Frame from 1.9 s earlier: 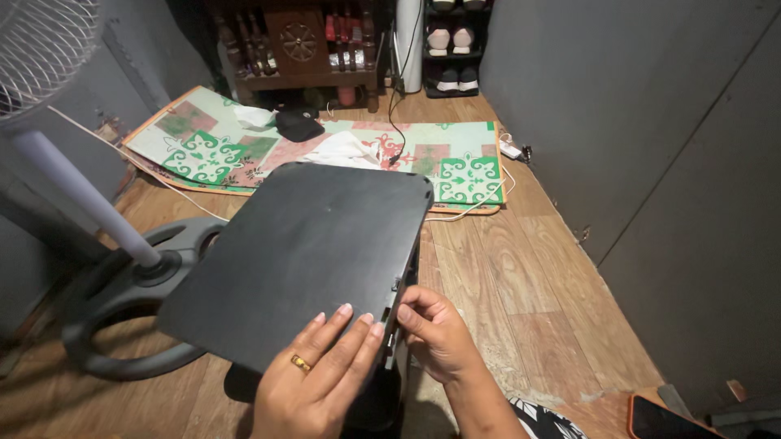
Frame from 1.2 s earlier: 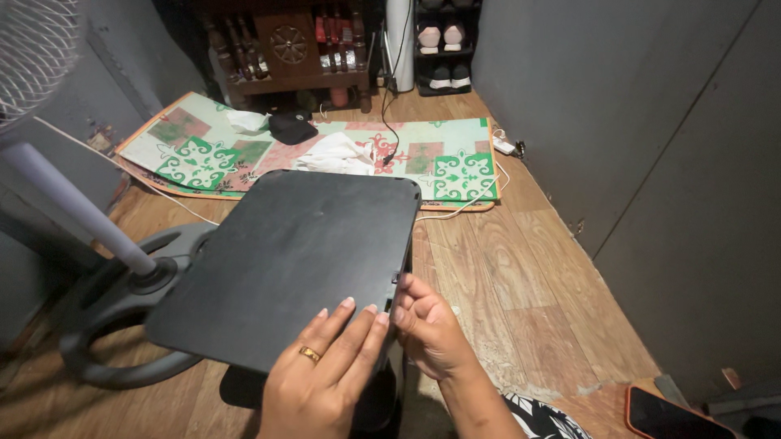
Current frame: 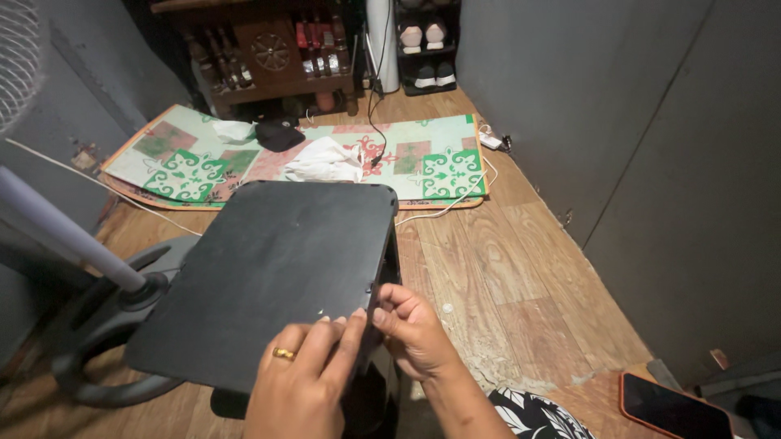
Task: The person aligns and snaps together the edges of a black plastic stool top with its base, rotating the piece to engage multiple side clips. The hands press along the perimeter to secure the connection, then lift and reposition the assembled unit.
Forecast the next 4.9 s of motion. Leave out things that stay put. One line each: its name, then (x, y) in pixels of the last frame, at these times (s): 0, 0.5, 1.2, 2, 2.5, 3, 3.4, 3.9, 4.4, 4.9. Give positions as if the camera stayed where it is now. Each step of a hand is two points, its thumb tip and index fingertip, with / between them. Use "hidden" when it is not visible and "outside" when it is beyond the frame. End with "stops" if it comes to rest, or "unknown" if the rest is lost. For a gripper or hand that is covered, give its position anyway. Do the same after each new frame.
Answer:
left hand: (334, 364)/(357, 306) (343, 359)/(359, 302) (340, 367)/(361, 309) (357, 355)/(363, 299) (352, 354)/(359, 300) (341, 357)/(356, 304) (338, 363)/(357, 311) (341, 370)/(354, 335) (348, 371)/(362, 339) (330, 364)/(351, 330)
right hand: (374, 311)/(369, 300) (373, 314)/(368, 305) (380, 311)/(368, 298) (373, 343)/(361, 303) (374, 349)/(359, 303) (374, 348)/(361, 306) (372, 346)/(358, 308) (377, 344)/(363, 301) (377, 345)/(360, 305) (375, 343)/(375, 318)

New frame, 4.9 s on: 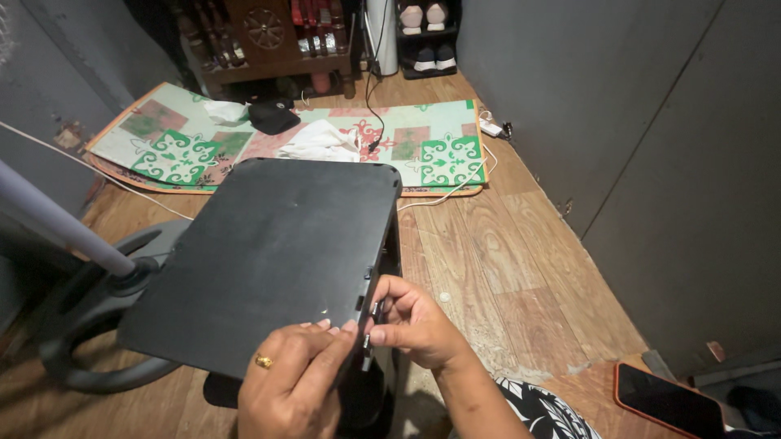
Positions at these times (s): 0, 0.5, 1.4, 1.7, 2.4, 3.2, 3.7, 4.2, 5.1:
black plastic stool top: (270, 262) (275, 264) (285, 267) (277, 266) (294, 261) (318, 264) (322, 259) (320, 254) (310, 220)
black plastic stool base: (366, 393) (366, 394) (371, 396) (368, 396) (291, 395) (317, 389) (341, 375) (351, 365) (331, 346)
left hand: (328, 359)/(349, 324) (330, 358)/(353, 328) (356, 360)/(366, 332) (345, 360)/(359, 331) (128, 294)/(202, 270) (208, 225)/(235, 226) (229, 326)/(262, 313) (268, 338)/(280, 314) (208, 279)/(228, 274)
right hand: (374, 336)/(373, 310) (371, 339)/(360, 303) (373, 347)/(362, 302) (402, 326)/(366, 271) (380, 292)/(353, 298) (345, 335)/(339, 314) (461, 274)/(448, 279) (469, 214)/(423, 206) (441, 283)/(421, 259)

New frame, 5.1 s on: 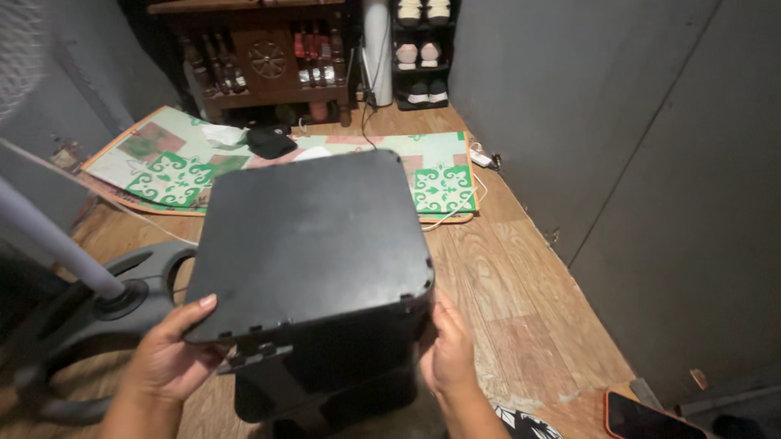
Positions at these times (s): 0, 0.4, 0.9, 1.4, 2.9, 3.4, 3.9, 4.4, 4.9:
black plastic stool top: (312, 241) (311, 256) stops
black plastic stool base: (330, 366) (331, 373) (328, 375) (330, 373) (379, 368) (387, 368) (390, 370) (389, 368) (380, 377)
left hand: (209, 298)/(228, 294) (205, 310)/(225, 303) (224, 318)/(234, 306) (194, 300)/(207, 292) (371, 299)/(414, 273) (379, 305)/(409, 280) (384, 306)/(414, 283) (384, 311)/(413, 288) (376, 314)/(412, 284)
right hand: (437, 303)/(417, 281) (428, 301)/(410, 283) (415, 309)/(404, 292) (415, 304)/(404, 289) (418, 304)/(413, 286) (420, 303)/(412, 286) (417, 305)/(411, 287) (420, 307)/(412, 288) (433, 293)/(411, 272)

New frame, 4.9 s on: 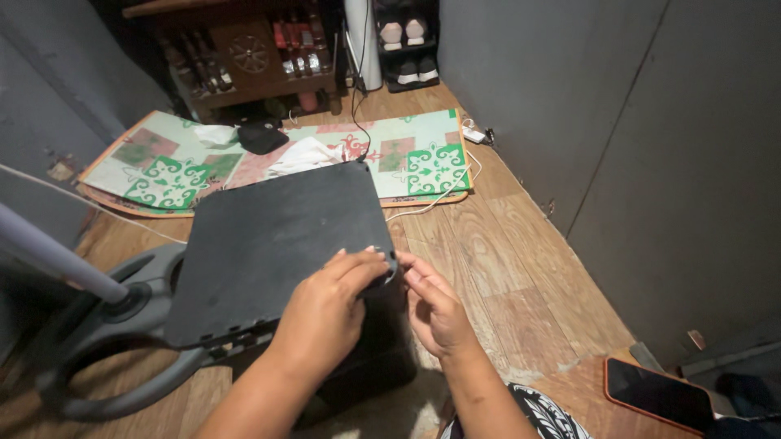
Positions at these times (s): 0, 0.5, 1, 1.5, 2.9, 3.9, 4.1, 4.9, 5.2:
black plastic stool base: (364, 360) (373, 356) (373, 357) (363, 352) (303, 366) (295, 376) (296, 377) stops
left hand: (351, 299)/(383, 267) (349, 297)/(385, 261) (349, 297)/(384, 265) (342, 313)/(358, 250) (252, 342)/(256, 321) (257, 340)/(257, 316) (258, 339)/(255, 317) (269, 346)/(257, 315) (269, 350)/(261, 326)
right hand: (411, 274)/(389, 255) (406, 276)/(394, 261) (393, 257)/(385, 259) (399, 252)/(385, 254) (311, 298)/(306, 315) (322, 286)/(300, 303) (321, 287)/(298, 303) (298, 313)/(299, 293) (301, 313)/(301, 295)

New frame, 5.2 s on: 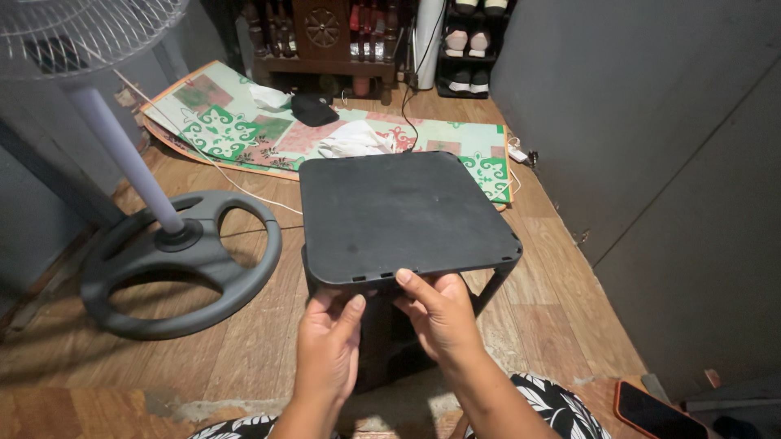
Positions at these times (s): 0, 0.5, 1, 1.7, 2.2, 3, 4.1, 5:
black plastic stool base: (389, 332) (389, 333) (396, 339) (395, 340) (396, 344) (399, 345) (401, 350) (405, 353)
left hand: (360, 301)/(353, 278) (361, 302)/(354, 280) (389, 299)/(378, 281) (388, 299)/(379, 281) (392, 301)/(374, 277) (391, 304)/(382, 285) (376, 319)/(369, 298) (379, 326)/(378, 310)
right hand: (405, 273)/(398, 257) (405, 273)/(396, 264) (409, 275)/(400, 262) (408, 278)/(400, 269) (404, 283)/(401, 272) (414, 281)/(408, 266) (419, 279)/(410, 266) (428, 283)/(419, 263)

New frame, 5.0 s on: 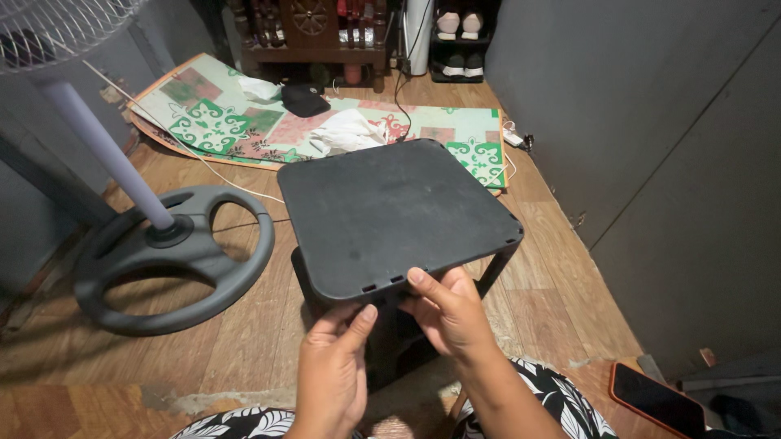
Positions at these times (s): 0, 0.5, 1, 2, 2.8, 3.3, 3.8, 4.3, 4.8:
left hand: (368, 316)/(366, 300) (375, 321)/(372, 310) (373, 312)/(376, 301) (370, 311)/(370, 303) (385, 309)/(379, 281) (379, 315)/(374, 292) (385, 319)/(377, 291) (373, 285)/(370, 262) (376, 280)/(385, 281)
right hand: (415, 271)/(407, 251) (414, 274)/(404, 264) (417, 273)/(407, 258) (418, 275)/(406, 260) (424, 281)/(415, 267) (424, 282)/(413, 266) (410, 309)/(410, 271) (409, 309)/(415, 275) (402, 313)/(412, 288)

